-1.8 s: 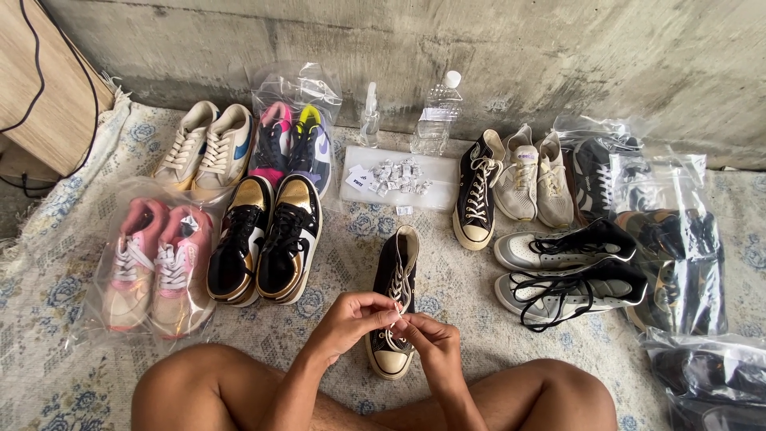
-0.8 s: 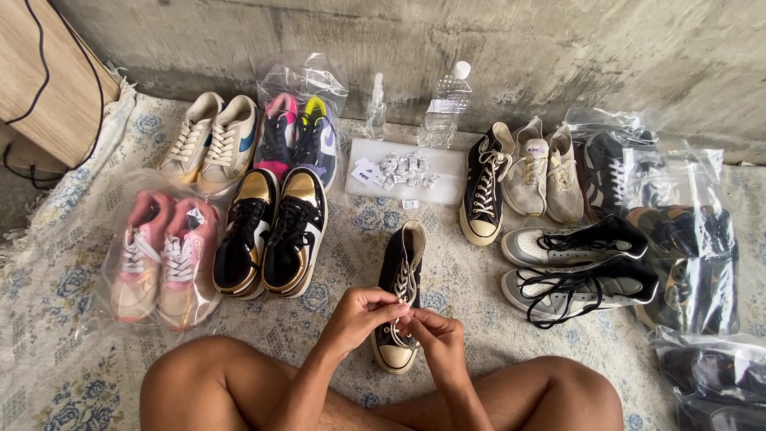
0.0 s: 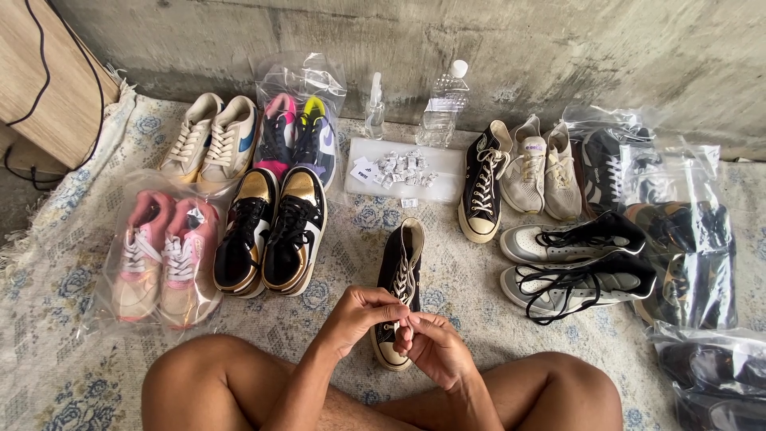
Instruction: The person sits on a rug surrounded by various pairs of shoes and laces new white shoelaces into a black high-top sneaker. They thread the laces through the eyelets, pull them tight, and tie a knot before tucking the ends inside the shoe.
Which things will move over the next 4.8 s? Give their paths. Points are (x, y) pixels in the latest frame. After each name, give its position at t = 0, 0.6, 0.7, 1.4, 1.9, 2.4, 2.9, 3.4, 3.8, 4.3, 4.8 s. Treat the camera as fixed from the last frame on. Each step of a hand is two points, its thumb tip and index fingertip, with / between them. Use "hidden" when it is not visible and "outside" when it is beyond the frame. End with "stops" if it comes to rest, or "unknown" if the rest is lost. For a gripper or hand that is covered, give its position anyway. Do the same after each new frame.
left hand: (405, 315)/(407, 316) (386, 292)/(387, 289) (386, 294)/(388, 290) (377, 288)/(379, 282) (316, 258)/(317, 249) (317, 255)/(321, 248) (411, 290)/(397, 279) (401, 293)/(399, 298) (400, 292)/(399, 294) (399, 287)/(401, 288) (405, 301)/(405, 301)
right hand: (412, 316)/(404, 325) (408, 314)/(395, 322) (407, 313)/(396, 319) (406, 317)/(396, 319) (412, 320)/(402, 329) (418, 304)/(410, 302) (403, 318)/(401, 308) (403, 325)/(402, 326) (403, 320)/(400, 317) (396, 325)/(397, 323) (409, 293)/(416, 285)

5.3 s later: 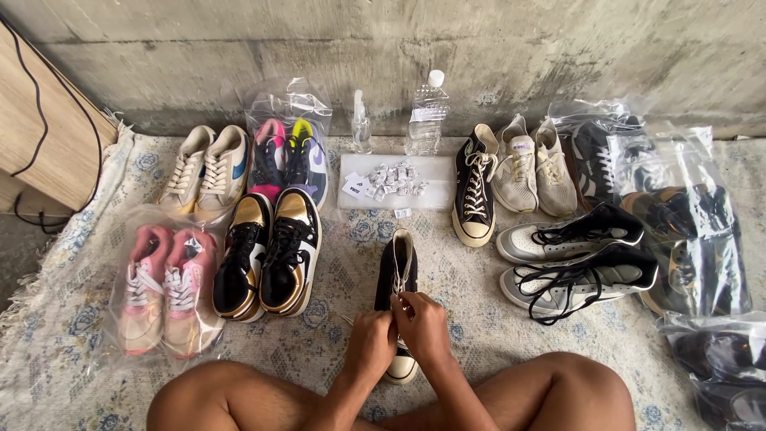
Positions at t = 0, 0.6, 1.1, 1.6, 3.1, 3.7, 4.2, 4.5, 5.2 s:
white shoelace: (399, 296) (395, 308) (395, 316) (402, 286) (405, 311) (403, 310) (389, 302) (389, 304) (385, 308)
left hand: (395, 325)/(400, 325) (391, 348)/(389, 348) (360, 358)/(353, 338) (406, 298)/(399, 303) (400, 333)/(391, 318) (381, 302)/(380, 317) (352, 274)/(353, 286) (355, 271)/(355, 285) (359, 264)/(358, 277)
right hand: (398, 304)/(401, 298) (403, 312)/(400, 318) (407, 313)/(405, 320) (403, 329)/(400, 320) (391, 378)/(387, 382) (391, 371)/(395, 378) (400, 365)/(397, 368) (402, 364)/(398, 372) (400, 377)/(394, 382)

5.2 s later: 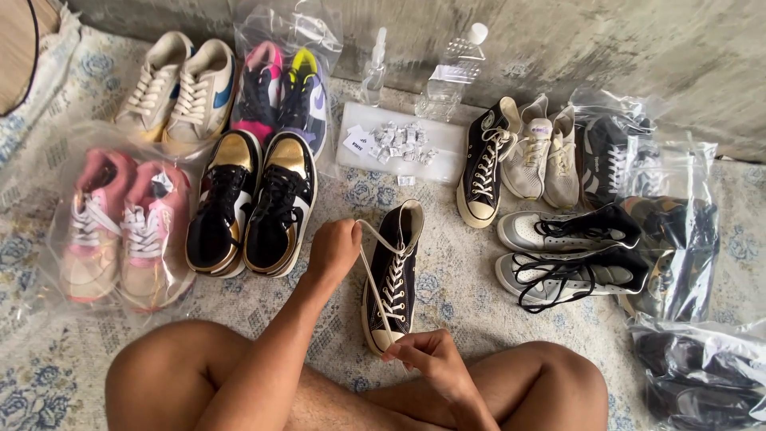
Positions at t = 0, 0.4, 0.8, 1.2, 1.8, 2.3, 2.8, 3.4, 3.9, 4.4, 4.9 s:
white shoelace: (383, 278) (382, 277) (387, 284) (396, 274) (402, 298) (402, 308) (401, 304) (401, 281) (402, 299) (402, 275) (400, 288)
left hand: (357, 227)/(354, 240) (361, 223)/(359, 233) (390, 242)/(363, 220) (385, 316)/(422, 309) (409, 326)/(406, 335) (406, 307)/(393, 321) (409, 317)/(394, 326) (419, 306)/(417, 319) (399, 277)/(384, 258) (402, 297)/(401, 291) (415, 355)/(410, 360)
right hand: (395, 352)/(388, 357) (387, 352)/(382, 357) (393, 345)/(386, 346) (408, 338)/(397, 340) (413, 335)/(399, 343) (414, 332)/(405, 340) (413, 332)/(407, 329) (428, 313)/(414, 304) (453, 295)/(441, 287) (410, 290)/(409, 289) (416, 291)/(403, 290)

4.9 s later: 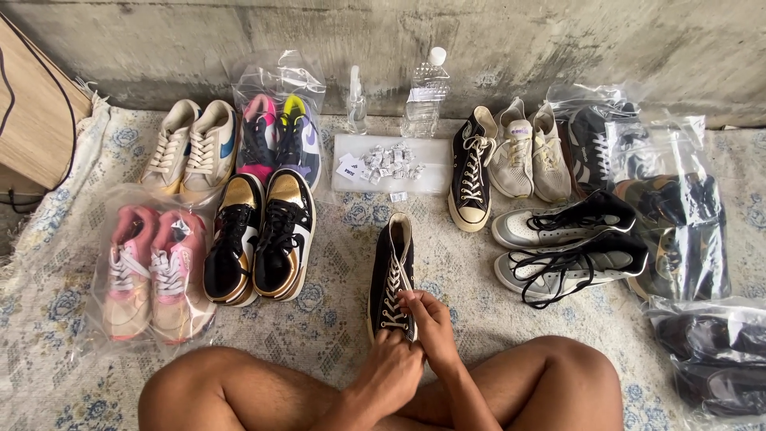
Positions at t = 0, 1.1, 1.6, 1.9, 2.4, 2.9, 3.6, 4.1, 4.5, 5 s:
left hand: (417, 359)/(413, 365) (388, 229)/(392, 237) (389, 256)/(387, 261) (386, 325)/(385, 327) (392, 255)/(377, 264) (367, 268)/(360, 243) (395, 256)/(389, 246) (393, 265)/(386, 271) (389, 273)/(382, 273) (376, 276)/(374, 272)
right hand: (409, 297)/(398, 298) (400, 312)/(396, 291) (396, 313)/(395, 307) (395, 331)/(392, 327) (418, 278)/(425, 293) (421, 270)/(424, 265) (408, 260)/(398, 245) (403, 272)/(396, 258) (409, 277)/(406, 273) (409, 281)/(404, 278)

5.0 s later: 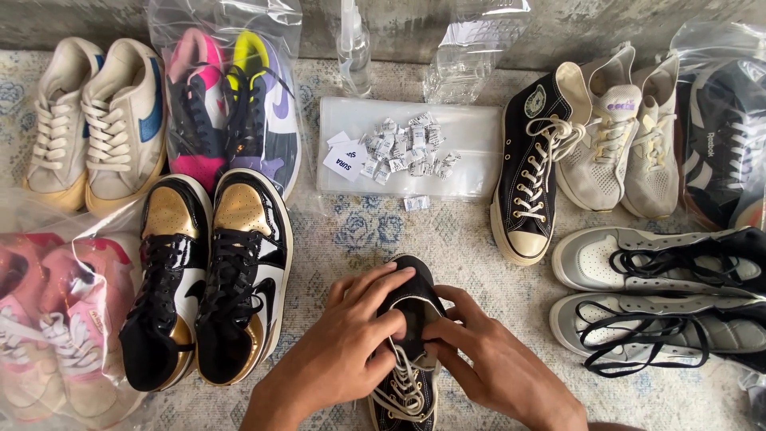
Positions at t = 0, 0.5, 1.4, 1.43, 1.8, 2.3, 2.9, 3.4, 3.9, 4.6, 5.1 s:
black high-top sneaker: (406, 352) (404, 351) (402, 347) (402, 347) (403, 349) (401, 349) (401, 347) (401, 349) (400, 348) (403, 429) outside
white shoelace: (405, 383) (402, 382) (399, 376) (398, 376) (401, 373) (399, 376) (399, 372) (398, 371) (397, 369) outside outside
left hand: (387, 350)/(384, 347) (390, 338)/(387, 328) (399, 338)/(385, 342) (398, 338)/(384, 341) (360, 336)/(392, 325) (390, 321)/(384, 331) (382, 344)/(386, 325) (375, 348)/(389, 324) (387, 334)/(378, 327) (378, 421)/(380, 417) (387, 406)/(402, 405)
right hand: (437, 356)/(429, 349) (434, 365)/(424, 354) (428, 339)/(427, 337) (439, 350)/(425, 333) (440, 338)/(425, 324) (435, 335)/(427, 322) (442, 345)/(424, 317) (444, 345)/(427, 322) (432, 332)/(420, 316) outside outside

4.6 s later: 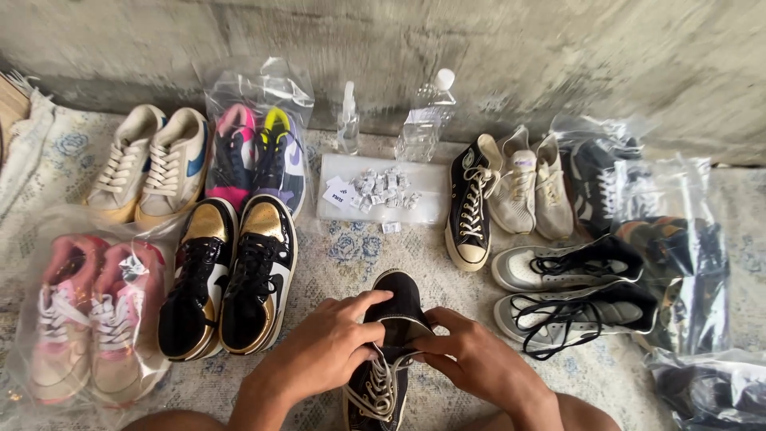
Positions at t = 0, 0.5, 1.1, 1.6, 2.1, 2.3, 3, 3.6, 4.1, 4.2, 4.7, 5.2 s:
black high-top sneaker: (385, 354) (402, 350) (406, 335) (406, 368) (408, 350) (407, 347) (391, 336) (401, 343) (410, 322) (413, 315) (382, 305) (347, 310)
white shoelace: (378, 385) (389, 381) (402, 388) (393, 400) (392, 358) (389, 342) (362, 354) (365, 362) (351, 331) (360, 313) hidden hidden
left hand: (368, 354)/(368, 353) (373, 345)/(384, 342) (386, 390)/(387, 365) (388, 350)/(393, 351) (419, 367)/(391, 284) (413, 345)/(384, 286) (374, 312)/(376, 302) (369, 317)/(370, 303) (354, 304)/(333, 274) (340, 318)/(332, 299) (393, 368)/(348, 310) (346, 329)/(332, 290)
right hand: (419, 360)/(410, 357) (437, 369)/(420, 357) (438, 389)/(421, 382) (434, 379)/(428, 370) (424, 343)/(420, 337) (416, 337)/(410, 332) (437, 331)/(473, 262) (441, 340)/(449, 285) (404, 364)/(457, 313) (400, 355)/(460, 321) (394, 348)/(411, 332) (341, 349)/(351, 289)

